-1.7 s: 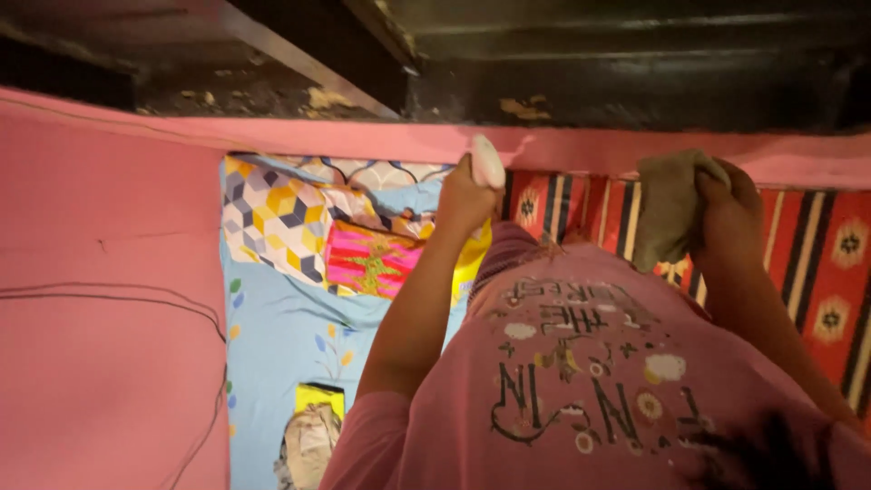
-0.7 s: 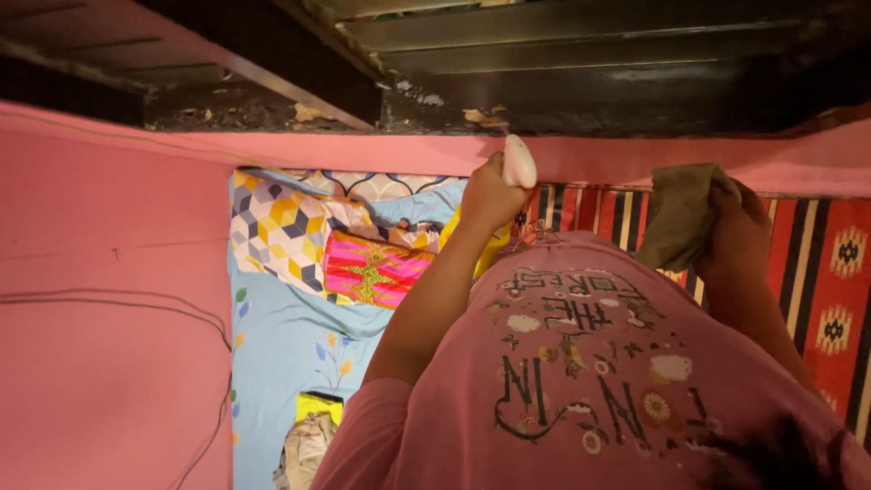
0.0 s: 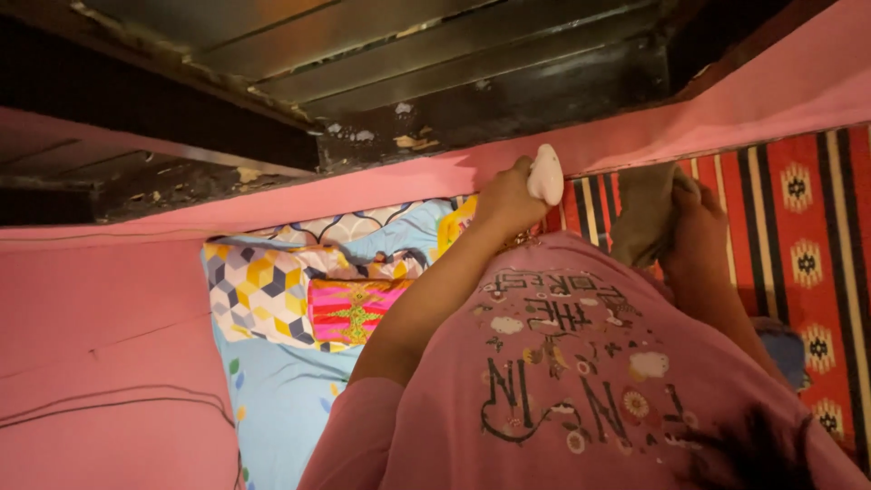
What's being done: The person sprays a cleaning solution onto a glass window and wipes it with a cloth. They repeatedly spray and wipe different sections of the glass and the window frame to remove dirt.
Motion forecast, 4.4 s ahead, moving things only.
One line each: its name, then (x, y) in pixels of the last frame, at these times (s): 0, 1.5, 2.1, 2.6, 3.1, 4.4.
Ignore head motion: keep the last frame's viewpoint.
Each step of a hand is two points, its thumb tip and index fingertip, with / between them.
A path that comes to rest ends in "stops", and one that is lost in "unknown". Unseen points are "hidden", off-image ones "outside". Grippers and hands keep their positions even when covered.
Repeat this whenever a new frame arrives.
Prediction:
yellow Lysol spray bottle: (531, 186) (499, 169) (517, 171) (569, 173) (592, 178) (425, 261)
pale green cleaning cloth: (645, 211) hidden hidden hidden hidden (630, 56)
left hand: (545, 201)/(537, 173) (503, 185)/(512, 143) (518, 190)/(532, 154) (568, 195)/(584, 163) (594, 196)/(609, 169) (448, 259)/(420, 242)
right hand: (673, 204)/(670, 180) (473, 211)/(494, 169) (496, 210)/(516, 170) (541, 211)/(567, 165) (564, 213)/(605, 157) (613, 85)/(608, 54)

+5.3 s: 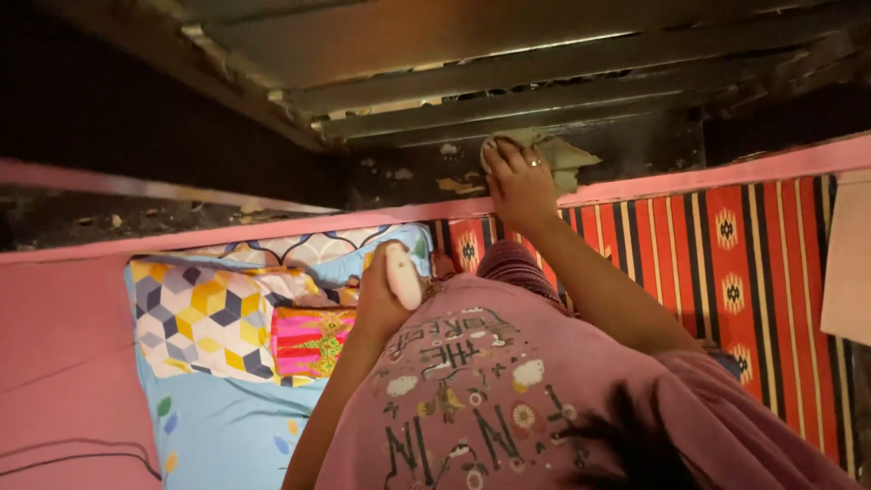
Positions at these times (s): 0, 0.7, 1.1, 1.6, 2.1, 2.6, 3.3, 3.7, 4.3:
yellow Lysol spray bottle: (401, 276) (386, 224) (393, 211) (393, 236) (383, 249) (347, 260) (333, 265) (339, 262) (352, 246)
pale green cleaning cloth: (551, 159) (543, 160) (688, 143) (702, 153) (475, 162) (369, 171) (349, 177) (359, 171) (413, 160)
left hand: (423, 279)/(403, 249) (401, 226)/(354, 227) (410, 197)/(362, 186) (416, 228)/(363, 226) (396, 235)/(356, 248) (368, 239)/(340, 245) (363, 246)/(334, 246) (373, 245)/(340, 244) (388, 233)/(354, 231)
right hand: (488, 175)/(484, 146) (481, 202)/(475, 168) (637, 156)/(655, 131) (666, 127)/(670, 122) (446, 202)/(429, 167) (366, 205)/(348, 177) (353, 195)/(332, 171) (373, 185)/(363, 170) (427, 182)/(409, 162)

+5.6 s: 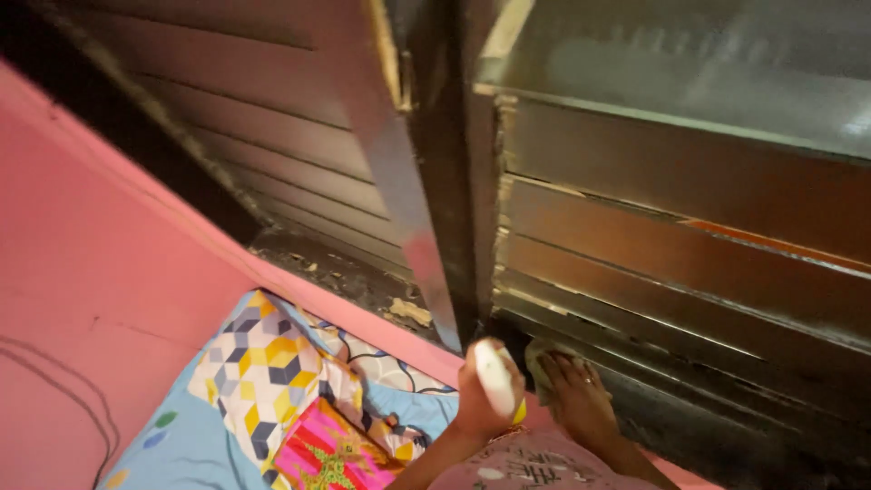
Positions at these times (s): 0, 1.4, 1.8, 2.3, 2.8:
yellow Lysol spray bottle: (497, 381) (516, 387) (512, 381) (514, 375) (515, 350)
left hand: (523, 372)/(500, 344) (529, 394)/(506, 364) (526, 388)/(504, 358) (529, 379)/(506, 346) (538, 349)/(515, 314)

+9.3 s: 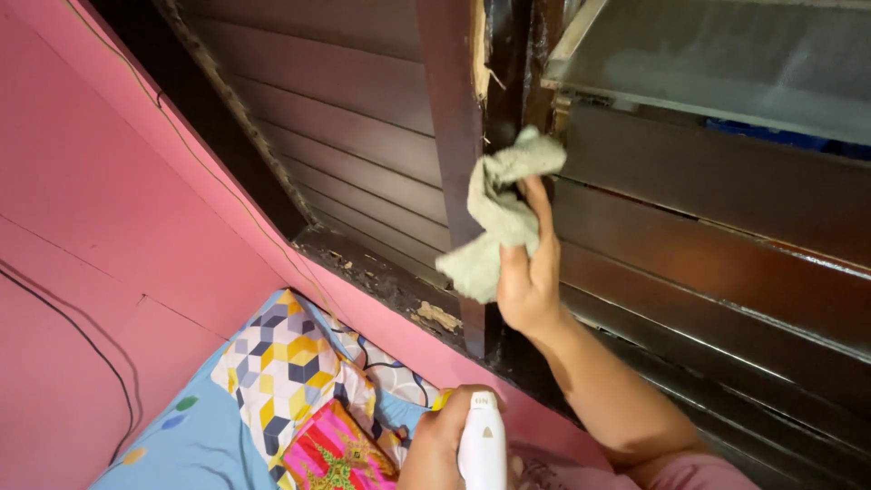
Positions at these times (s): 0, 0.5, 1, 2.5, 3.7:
yellow Lysol spray bottle: (479, 442) (470, 446) (497, 451) (511, 464) (491, 455)
pale green cleaning cloth: (498, 214) (505, 187) (496, 268) (502, 357) (514, 210)
left hand: (514, 454)/(502, 409) (509, 457)/(493, 411) (540, 468)/(520, 420) (551, 487)/(528, 426) (529, 462)/(510, 428)
right hand: (511, 238)/(530, 176) (523, 223)/(525, 156) (513, 292)/(515, 245) (496, 387)/(501, 365) (528, 225)/(531, 173)

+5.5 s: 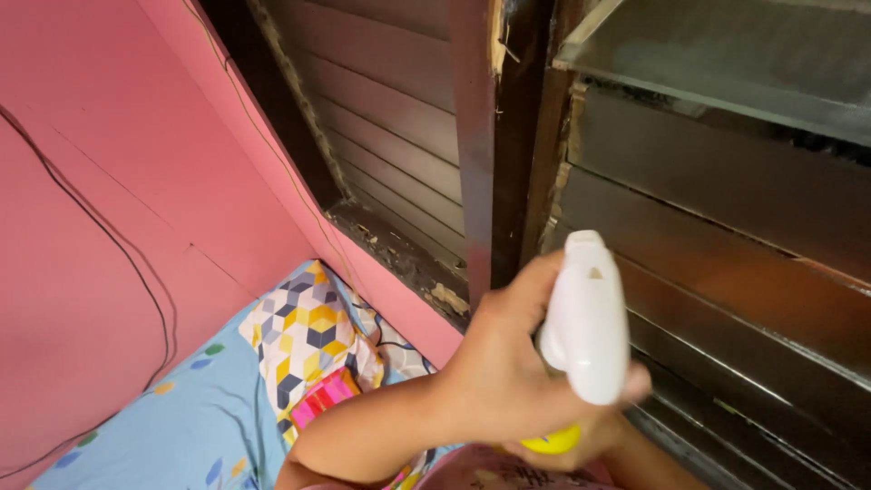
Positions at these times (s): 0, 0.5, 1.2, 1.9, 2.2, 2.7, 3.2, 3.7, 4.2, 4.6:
yellow Lysol spray bottle: (578, 347) (582, 353) (586, 359) (581, 358) (598, 352) (503, 384) (437, 380) (429, 378) (443, 382) (453, 401)
pale green cleaning cloth: hidden hidden (551, 304) (545, 312) (555, 304) (547, 326) (539, 238) (517, 279) (507, 336) (498, 352)
left hand: (636, 397)/(591, 262) (526, 29)/outside (470, 42)/outside outside/(462, 17) (481, 19)/(463, 26) (563, 410)/(555, 334) (470, 401)/(460, 376) (467, 396)/(462, 385) (481, 406)/(474, 391) (497, 434)/(493, 417)

